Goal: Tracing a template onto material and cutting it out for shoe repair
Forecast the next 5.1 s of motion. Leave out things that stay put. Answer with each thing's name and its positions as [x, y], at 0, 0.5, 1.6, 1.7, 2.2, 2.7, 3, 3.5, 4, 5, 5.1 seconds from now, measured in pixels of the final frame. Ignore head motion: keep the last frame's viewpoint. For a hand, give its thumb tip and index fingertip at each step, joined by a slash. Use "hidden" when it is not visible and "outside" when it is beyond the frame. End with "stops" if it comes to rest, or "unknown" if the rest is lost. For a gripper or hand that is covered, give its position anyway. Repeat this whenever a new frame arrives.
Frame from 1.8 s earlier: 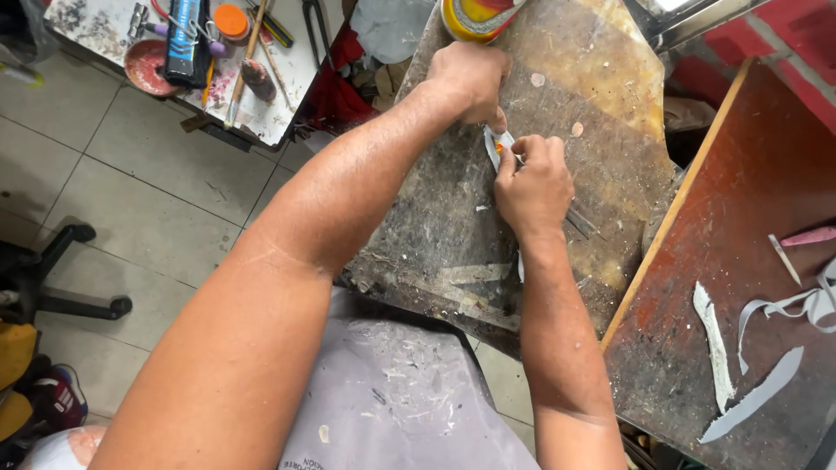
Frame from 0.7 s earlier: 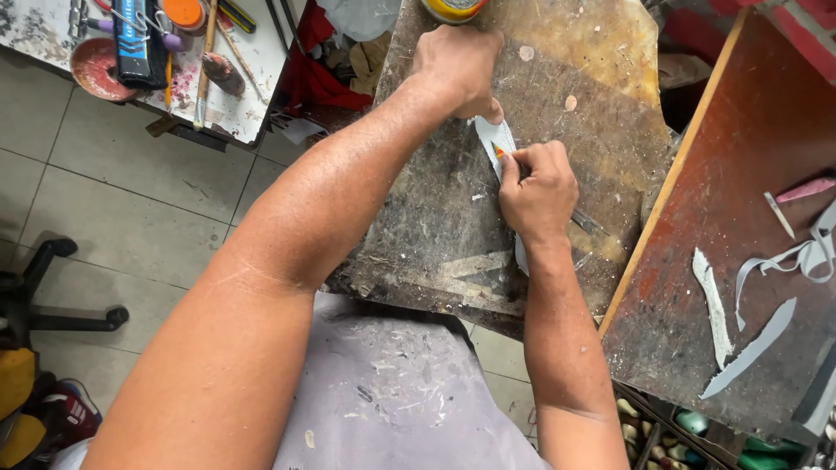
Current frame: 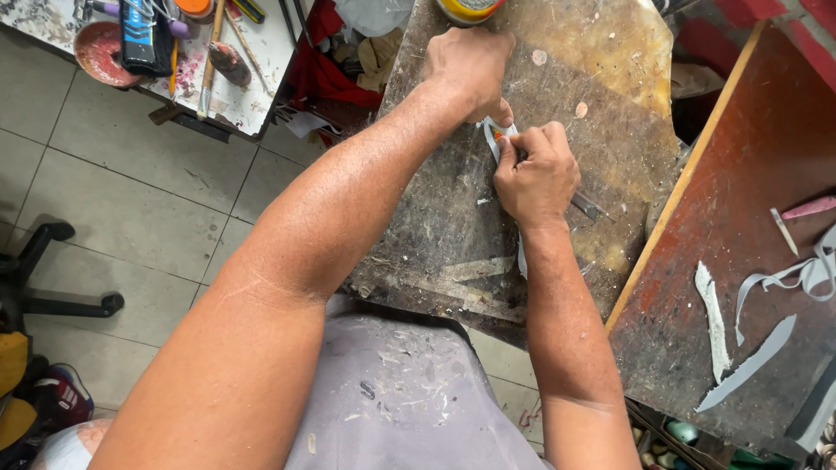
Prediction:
curved white strip of material: [498, 149] [497, 148] [501, 150] [502, 154] [518, 200] [507, 161] [505, 159] [507, 161] [507, 157] [518, 198] [516, 185]
metal knife with orange tip: [549, 176] [551, 177] [552, 181] [553, 184] [564, 198] [557, 216] [555, 212] [555, 212] [557, 201] [565, 233] [559, 230]
left hand: [511, 130]/[495, 67] [510, 126]/[494, 66] [511, 130]/[496, 67] [511, 129]/[495, 67] [514, 127]/[495, 71] [520, 145]/[500, 67] stops
right hand: [505, 141]/[517, 155] [503, 146]/[517, 160] [501, 155]/[519, 165] [503, 156]/[520, 166] [522, 172]/[534, 185] [508, 166]/[523, 182] [514, 166]/[524, 180] [507, 167]/[522, 184] [507, 168]/[521, 180] [525, 197]/[533, 211] [522, 195]/[528, 206]

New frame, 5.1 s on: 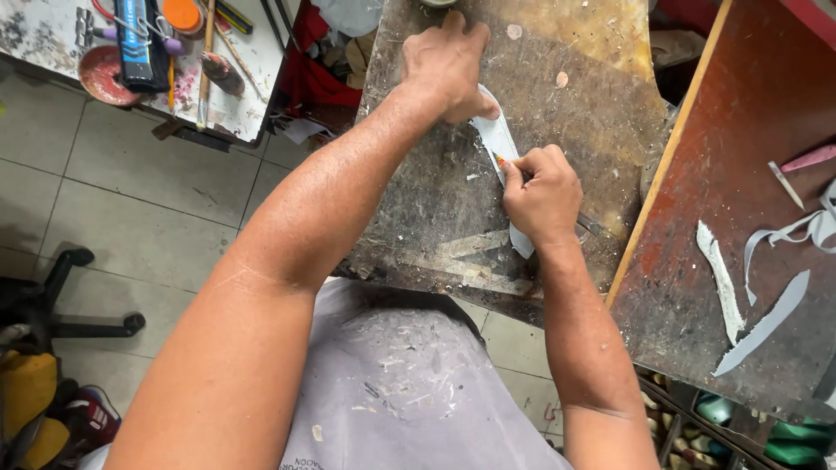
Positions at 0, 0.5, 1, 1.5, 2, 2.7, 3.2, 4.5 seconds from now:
curved white strip of material: [503, 157] [506, 156] [506, 157] [505, 163] [514, 154] [503, 142] [504, 146] [522, 162]
metal knife with orange tip: [549, 196] [553, 193] [559, 203] [555, 217] [570, 217] [560, 182] [560, 187] [579, 232]
left hand: [504, 117]/[478, 45] [505, 131]/[483, 48] [508, 132]/[481, 51] [505, 129]/[482, 45] [519, 108]/[497, 46] [519, 134]/[511, 80] [519, 132]/[512, 81] [537, 147]/[548, 94]
right hand: [509, 165]/[516, 175] [508, 171]/[524, 184] [507, 176]/[524, 187] [507, 181]/[524, 192] [531, 182]/[538, 193] [506, 148]/[522, 159] [505, 152]/[523, 162] [534, 206]/[541, 213]

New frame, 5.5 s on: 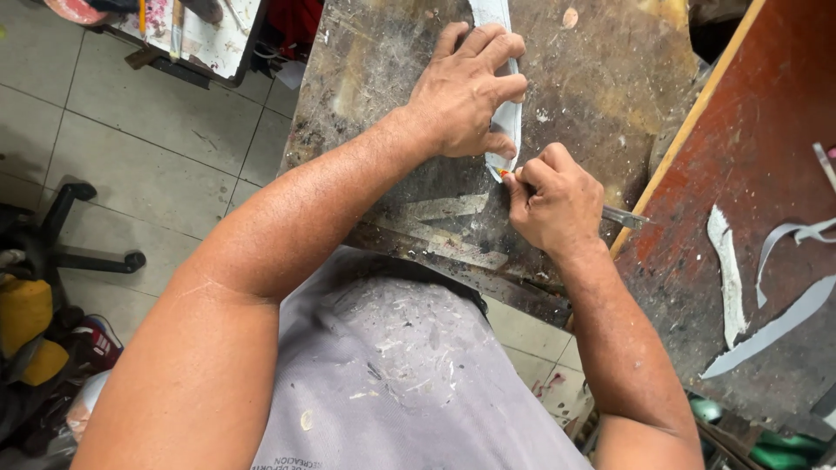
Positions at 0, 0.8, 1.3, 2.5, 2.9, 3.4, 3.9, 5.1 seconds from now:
curved white strip of material: [508, 111] [511, 108] [508, 109] [509, 98] [507, 77] [492, 102] [350, 273] [198, 355]
metal knife with orange tip: [572, 198] [572, 194] [572, 190] [569, 196] [567, 204] [646, 242] [650, 227] [662, 255]
left hand: [511, 158]/[510, 96] [510, 157]/[513, 97] [509, 158]/[513, 98] [518, 140]/[513, 102] [519, 139]/[514, 100] [499, 126]/[500, 107] [368, 280]/[357, 265] [176, 386]/[171, 386]
right hand: [508, 172]/[533, 186] [512, 185]/[535, 193] [507, 171]/[532, 186] [505, 172]/[526, 183] [505, 171]/[530, 185] [604, 210]/[609, 221] [636, 230]/[650, 217] [302, 349]/[285, 348]

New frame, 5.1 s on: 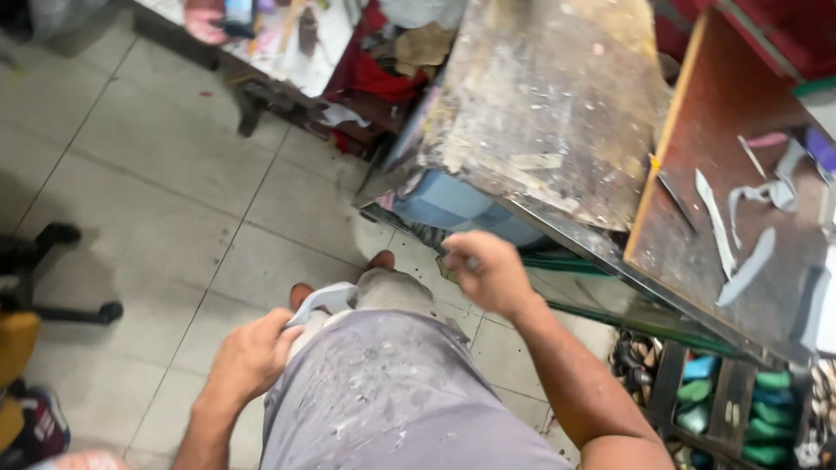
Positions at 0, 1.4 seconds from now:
curved white strip of material: [320, 300] [469, 100]
left hand: [300, 331]/[289, 337] [473, 129]/[470, 91]
right hand: [453, 256]/[442, 252] [553, 86]/[565, 64]

